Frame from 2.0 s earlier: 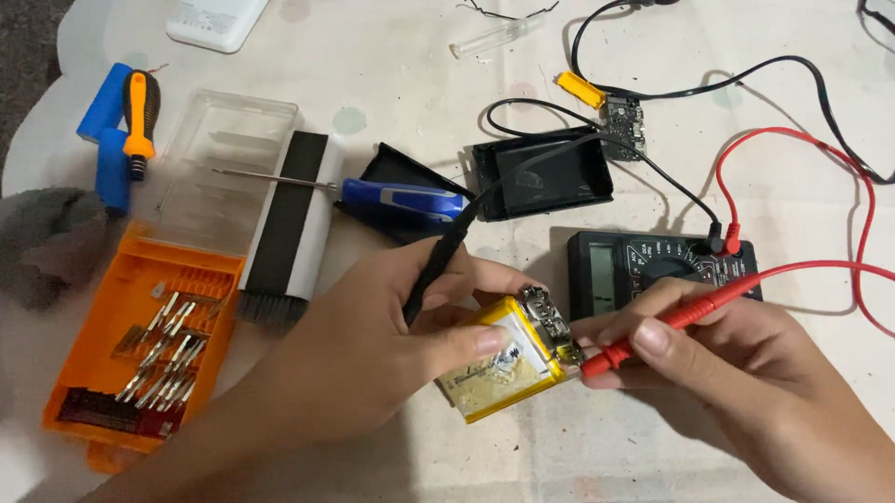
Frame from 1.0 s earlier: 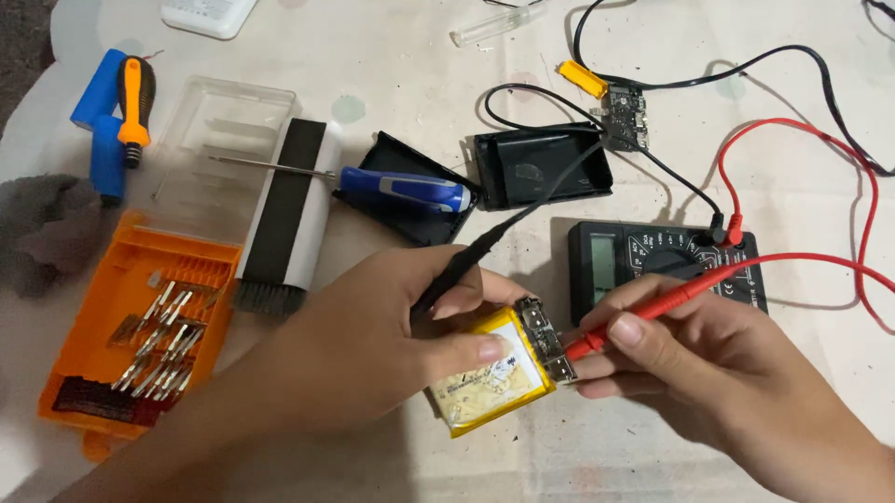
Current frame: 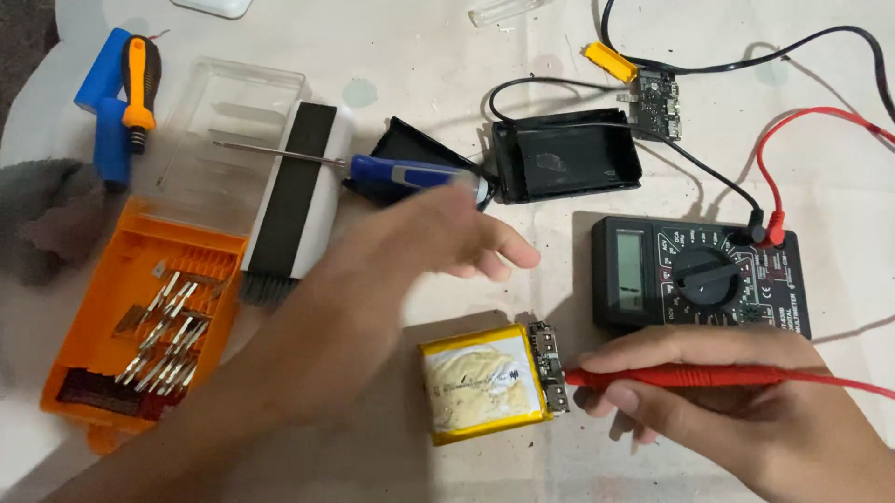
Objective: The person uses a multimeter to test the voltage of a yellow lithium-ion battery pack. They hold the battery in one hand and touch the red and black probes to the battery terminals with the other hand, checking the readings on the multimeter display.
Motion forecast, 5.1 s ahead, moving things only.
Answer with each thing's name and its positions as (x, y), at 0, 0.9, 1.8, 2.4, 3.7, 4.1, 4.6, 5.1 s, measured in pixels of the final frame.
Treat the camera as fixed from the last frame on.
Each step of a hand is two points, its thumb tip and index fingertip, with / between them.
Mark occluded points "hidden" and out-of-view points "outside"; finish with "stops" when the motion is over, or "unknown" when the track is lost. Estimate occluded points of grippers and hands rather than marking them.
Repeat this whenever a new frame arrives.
red multimeter probe: (677, 376) (687, 394) (683, 389) (677, 431) (669, 395) (667, 382) stops
black multimeter probe: (475, 264) (485, 239) (511, 246) stops
left hand: (456, 193)/(533, 259) (489, 219)/(502, 235) (525, 221)/(541, 223) (527, 221)/(535, 228) (525, 223)/(532, 227) (525, 223)/(530, 229) (525, 221)/(528, 234) (526, 223)/(526, 235)
right hand: (614, 400)/(582, 376) (616, 407)/(597, 393) (613, 406)/(589, 391) (594, 424)/(583, 398) (614, 412)/(572, 377) (603, 399)/(572, 377) (619, 403)/(576, 375) (608, 402)/(574, 382)

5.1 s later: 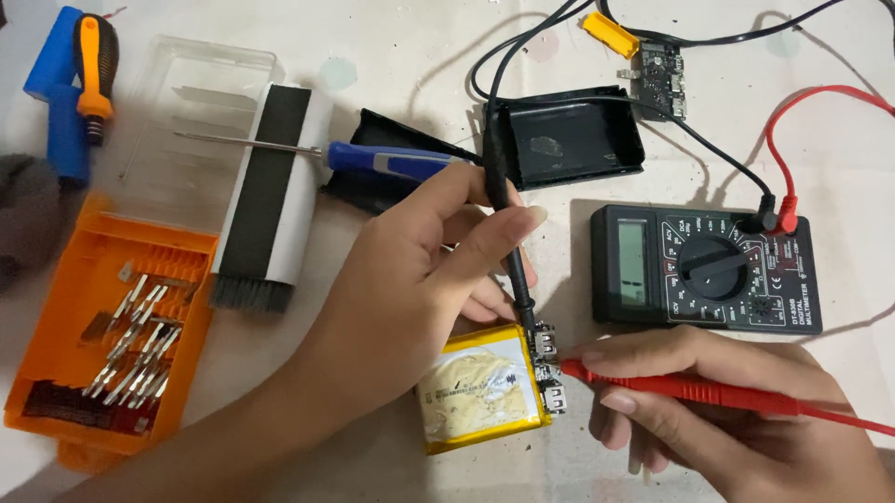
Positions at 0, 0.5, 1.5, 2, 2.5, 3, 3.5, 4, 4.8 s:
right hand: (615, 403)/(579, 382) (623, 403)/(596, 391) (615, 404)/(587, 392) (621, 401)/(591, 388) (619, 401)/(589, 388) (625, 404)/(591, 390) (619, 406)/(587, 384) (620, 406)/(583, 384) (617, 408)/(586, 391)

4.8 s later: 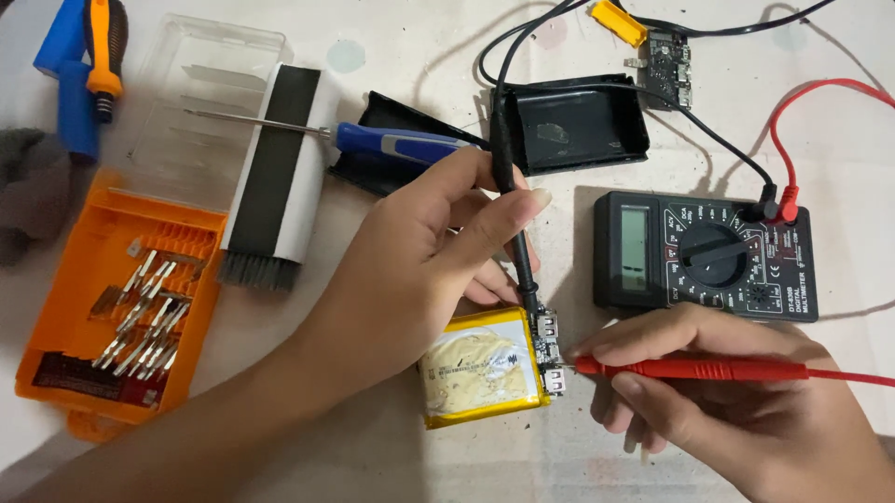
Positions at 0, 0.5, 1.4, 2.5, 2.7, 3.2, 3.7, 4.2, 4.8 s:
red multimeter probe: (691, 369) (710, 390) (665, 472) (689, 444) stops
black multimeter probe: (513, 221) (513, 223) (513, 219) (513, 221) (515, 221) (531, 219) (533, 216) (523, 213) (513, 195)
left hand: (529, 202)/(540, 200) (530, 206)/(534, 207) (529, 203)/(535, 209) (531, 202)/(528, 218) (534, 202)/(541, 204) (558, 281)/(567, 214) (569, 286)/(509, 256) (563, 272)/(547, 244) (552, 242)/(522, 232)
right hand: (615, 388)/(585, 372) (623, 417)/(620, 421) (593, 447)/(606, 448) (607, 412)/(629, 438) (610, 414)/(628, 431) (614, 416)/(628, 430) (613, 421)/(622, 420) (614, 411)/(624, 424) (612, 414)/(624, 428)

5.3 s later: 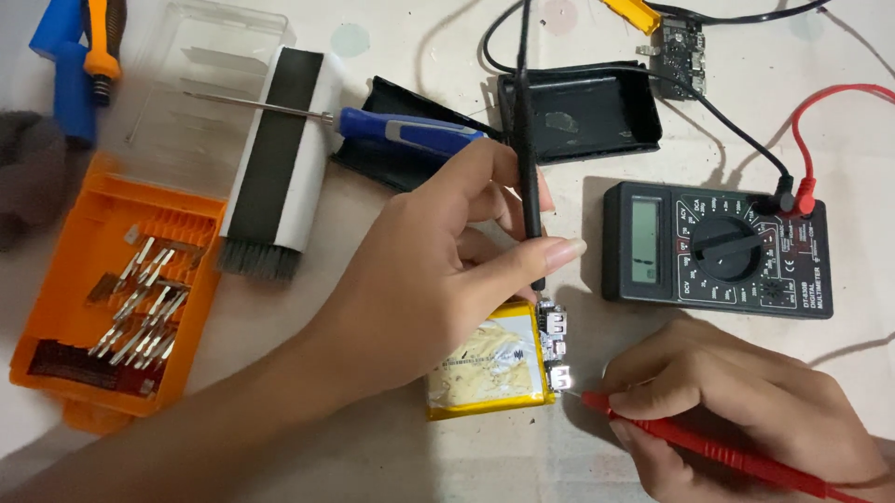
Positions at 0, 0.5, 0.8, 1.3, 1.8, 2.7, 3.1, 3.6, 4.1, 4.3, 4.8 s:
yellow battery pack with circuit board: (492, 361) (492, 361) (492, 361) (492, 361) (492, 361) (514, 357) (556, 326) (632, 379) (642, 248) (684, 268) (653, 290)
red multimeter probe: (702, 444) (704, 446) (703, 445) (706, 444) (709, 446) outside (837, 228) hidden (811, 232) (835, 238) (787, 255)
black multimeter probe: (529, 193) (585, 230) (600, 249) (614, 257) (620, 267) (567, 267) (548, 232) (366, 171) (324, 121) (365, 155) (357, 164)
left hand: (567, 246)/(552, 217) (594, 289)/(584, 269) (594, 301)/(585, 277) (598, 305)/(628, 277) (607, 307)/(626, 280) (510, 462)/(490, 328) (571, 415)/(494, 325) outside/(672, 188) (537, 283)/(491, 234) (575, 318)/(568, 246) (553, 300)/(368, 302)
right hand: (612, 412)/(624, 427) (620, 411)/(636, 431) (619, 422)/(633, 427) (618, 421)/(641, 426) (626, 425)/(635, 430) (808, 235)/(823, 196) (683, 341)/(696, 185) unknown

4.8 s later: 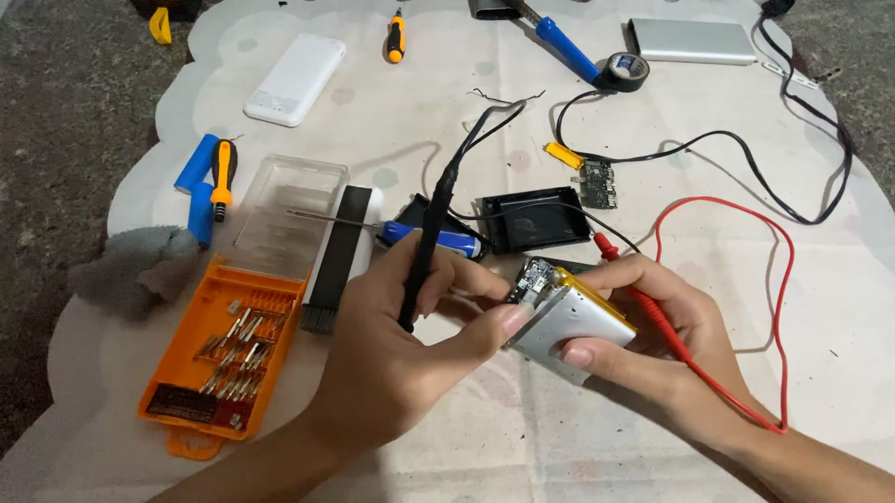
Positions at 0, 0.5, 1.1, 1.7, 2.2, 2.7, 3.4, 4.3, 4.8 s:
yellow battery pack with circuit board: (571, 316) (570, 325) (564, 327) (566, 327) (577, 320) (581, 321) (579, 322) (565, 325) (555, 331)
black multimeter probe: (425, 254) (425, 248) (420, 245) (427, 248) (431, 257) (443, 268) (437, 264) (434, 260) (417, 252)
left hand: (514, 314)/(430, 314) (514, 315)/(435, 309) (515, 310)/(477, 318) (517, 316)/(459, 322) (501, 303)/(481, 306) (509, 320)/(445, 326) (499, 313)/(482, 308) (506, 315)/(477, 308) (484, 280)/(451, 292)
right hand: (567, 352)/(574, 303) (572, 353)/(575, 306) (574, 352)/(571, 306) (576, 353)/(573, 307) (584, 340)/(587, 297) (585, 339)/(591, 297) (584, 341)/(587, 293) (577, 346)/(582, 294) (567, 350)/(560, 307)

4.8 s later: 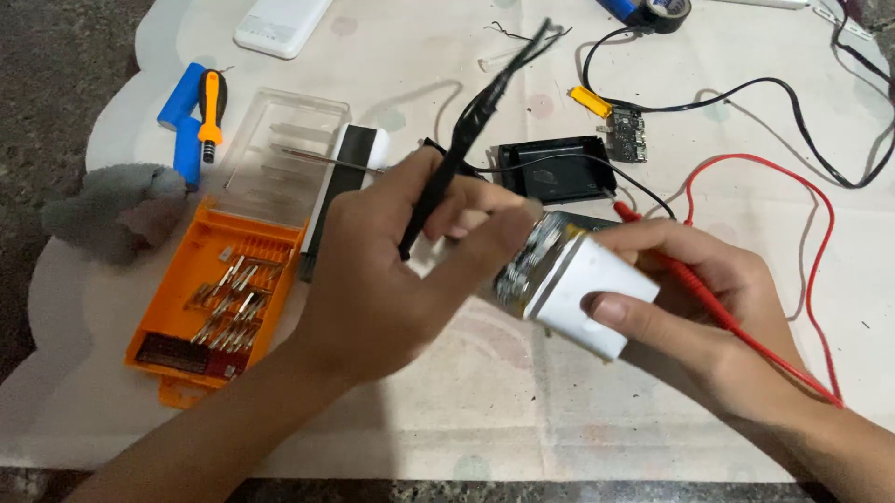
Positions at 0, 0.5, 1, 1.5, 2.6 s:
yellow battery pack with circuit board: (580, 286) (587, 372) (606, 368) (606, 360) (613, 362)
red multimeter probe: (677, 268) (677, 336) (701, 355) (715, 405) (673, 275)
black multimeter probe: (436, 184) (444, 188) (459, 173) (478, 163) (518, 263)
left hand: (515, 218)/(473, 235) (501, 196)/(478, 246) (456, 179)/(497, 245) (467, 190)/(517, 240) (557, 279)/(533, 322)
right hand: (592, 308)/(586, 262) (598, 389)/(556, 333) (614, 404)/(607, 336) (607, 432)/(626, 364) (621, 315)/(630, 301)

